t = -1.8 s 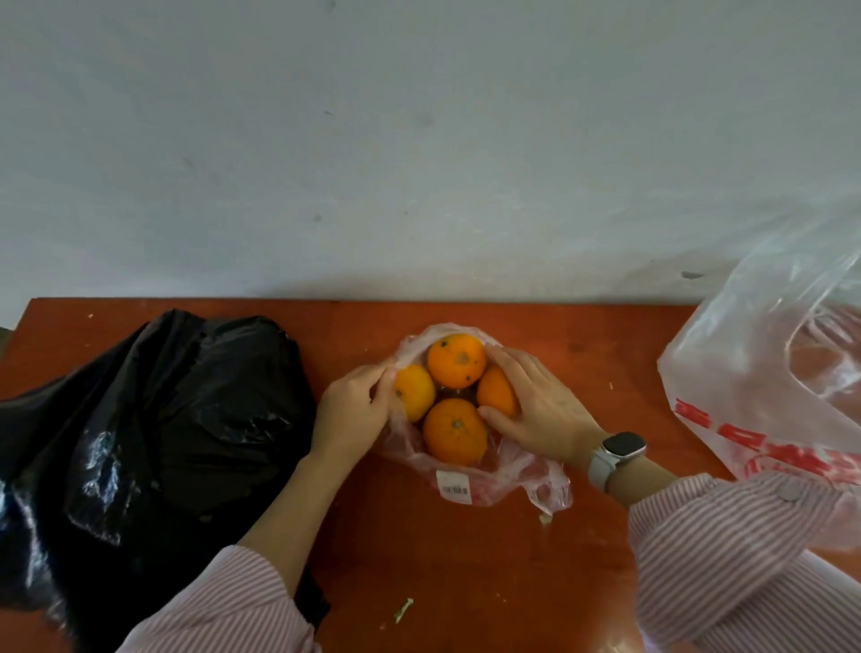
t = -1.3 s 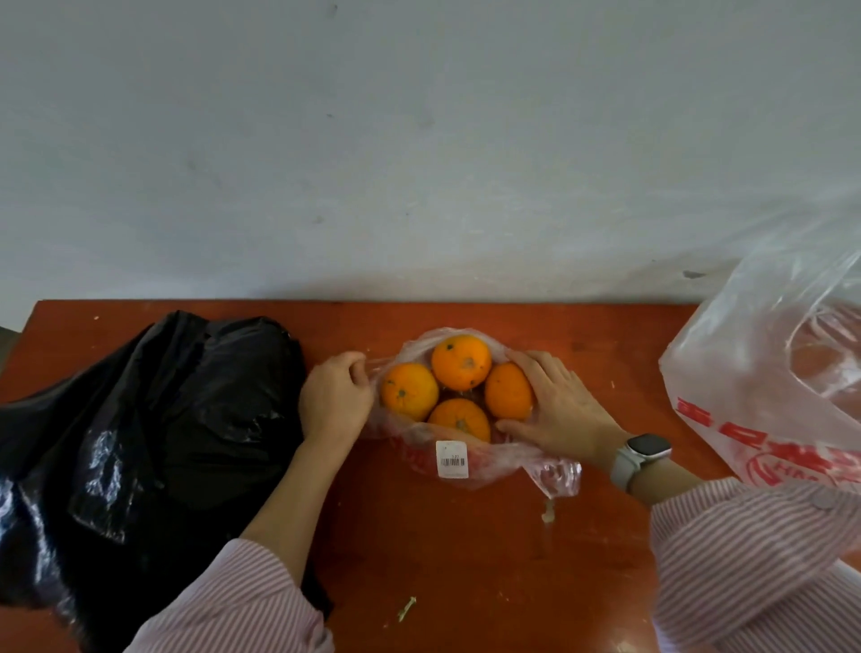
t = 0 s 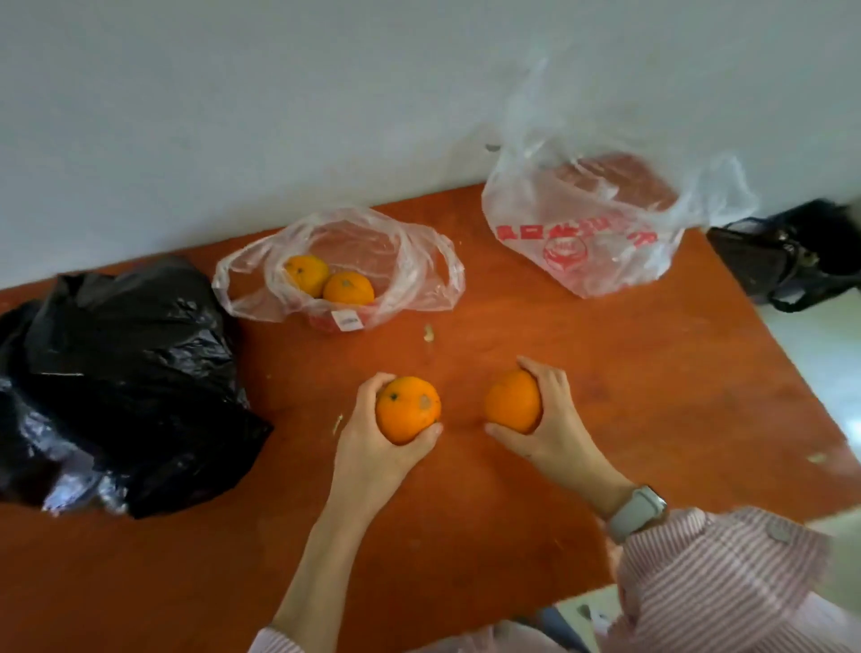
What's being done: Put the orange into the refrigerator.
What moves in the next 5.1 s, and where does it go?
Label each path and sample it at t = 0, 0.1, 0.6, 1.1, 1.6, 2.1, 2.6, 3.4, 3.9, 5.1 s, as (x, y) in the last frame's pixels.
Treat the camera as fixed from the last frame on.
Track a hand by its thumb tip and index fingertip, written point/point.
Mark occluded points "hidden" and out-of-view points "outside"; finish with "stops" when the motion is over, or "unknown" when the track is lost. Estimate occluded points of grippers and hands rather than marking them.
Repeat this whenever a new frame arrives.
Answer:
orange with dark spots: (408, 409) (451, 469) outside hidden hidden hidden hidden hidden hidden hidden
orange: (514, 401) (564, 475) outside hidden hidden hidden hidden hidden hidden hidden
left hand: (443, 423)/(399, 371) (486, 490)/(449, 425) outside unknown
right hand: (483, 424)/(513, 351) (528, 491)/(569, 418) outside unknown

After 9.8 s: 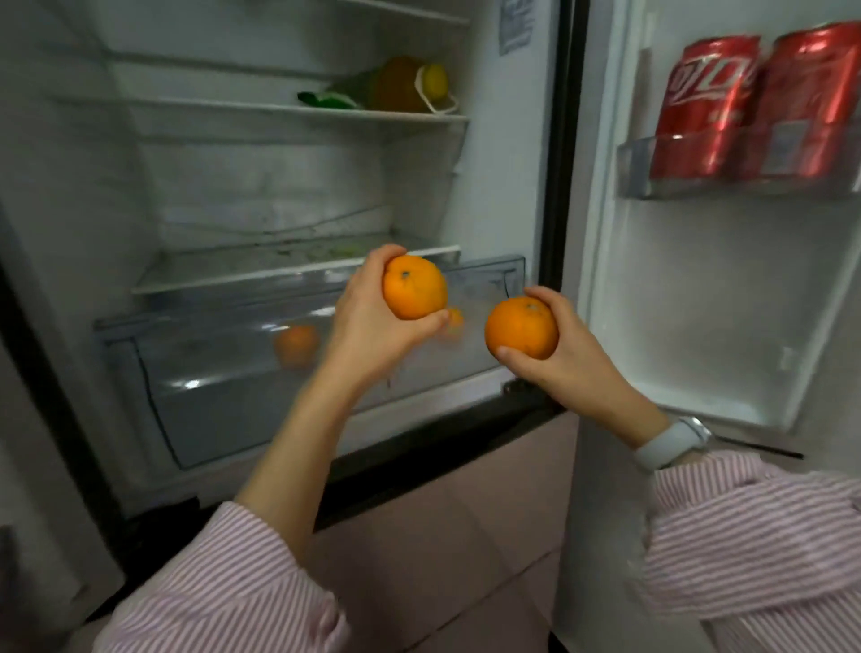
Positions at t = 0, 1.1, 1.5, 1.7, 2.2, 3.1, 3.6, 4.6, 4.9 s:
yellowish orange: (414, 287) (331, 346) (333, 348) (334, 345) (338, 311) hidden hidden hidden hidden
orange: (522, 330) (418, 380) (390, 327) (391, 322) (365, 289) (365, 289) (365, 289) hidden hidden
clear plastic fridge drawer: (330, 370) (330, 370) (330, 370) (330, 370) (330, 370) (334, 320) (335, 317) hidden hidden
left hand: (452, 313)/(407, 247) (343, 345)/(339, 330) (347, 354)/(335, 326) (350, 347)/(348, 319) (353, 250)/(342, 246) (326, 274)/(320, 273) (318, 314)/(307, 279) unknown
right hand: (493, 346)/(519, 280) (417, 370)/(399, 366) (399, 337)/(374, 320) (388, 323)/(367, 317) (367, 247)/(357, 248) (356, 267)/(352, 261) (383, 299)/(370, 270) unknown

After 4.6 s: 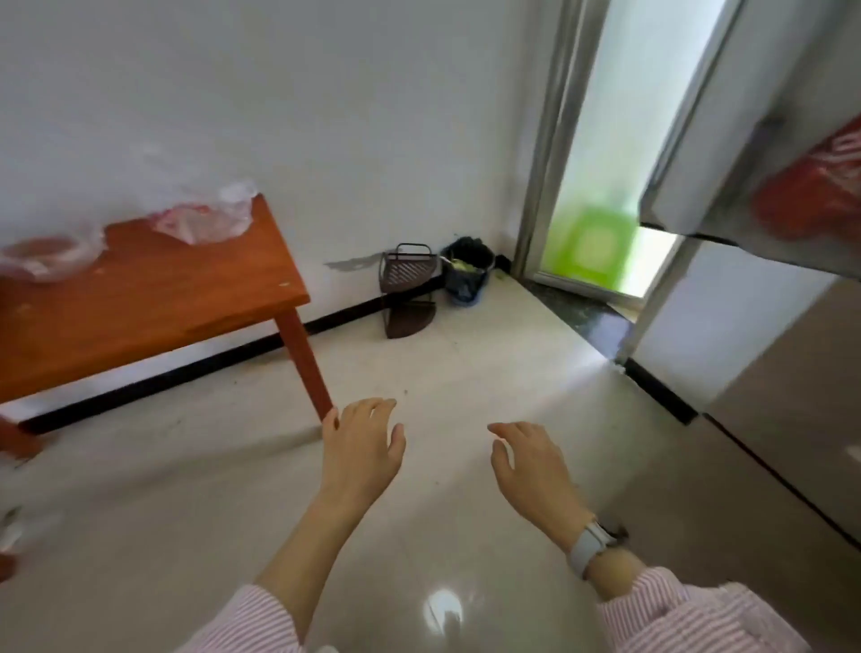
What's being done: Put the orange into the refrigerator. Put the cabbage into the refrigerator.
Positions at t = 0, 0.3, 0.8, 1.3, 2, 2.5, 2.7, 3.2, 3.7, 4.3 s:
left hand: (399, 423)/(393, 400) (64, 393)/(61, 378) outside outside outside outside outside outside outside outside
right hand: (495, 439)/(486, 428) (181, 372)/(180, 365) (16, 307)/(12, 306) outside outside outside outside outside outside outside

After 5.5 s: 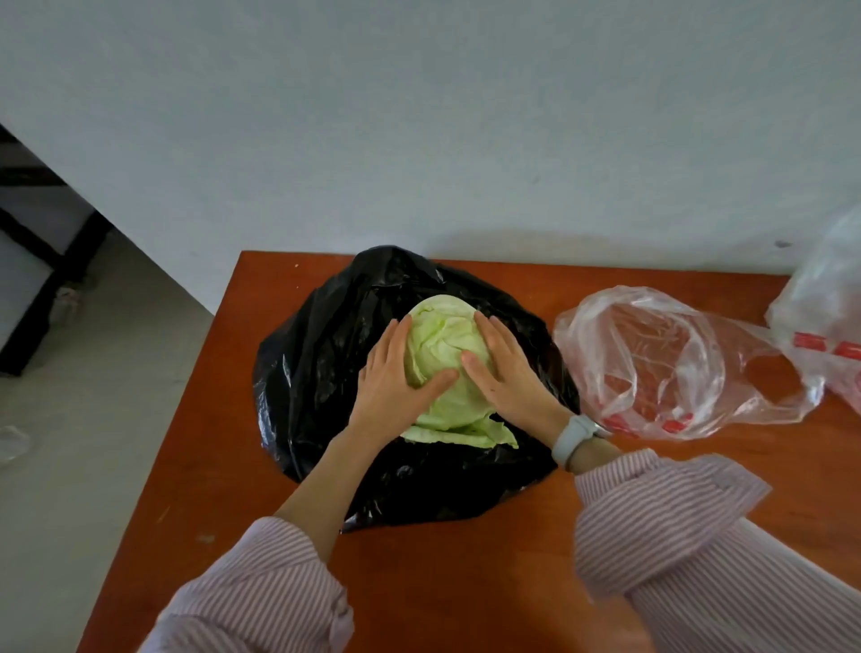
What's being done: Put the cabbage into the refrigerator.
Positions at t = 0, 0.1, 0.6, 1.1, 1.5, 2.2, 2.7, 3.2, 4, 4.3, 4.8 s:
green cabbage: (447, 366) (449, 368) (465, 407) (463, 401) (461, 343) (517, 572) outside hidden hidden hidden hidden
left hand: (459, 369)/(411, 312) (460, 376)/(414, 317) (473, 404)/(431, 334) (469, 363)/(431, 329) (489, 292)/(426, 249) outside/(474, 494) unknown
right hand: (461, 353)/(474, 310) (462, 360)/(475, 318) (491, 394)/(502, 348) (504, 375)/(509, 340) (537, 303)/(524, 266) outside/(647, 501) unknown

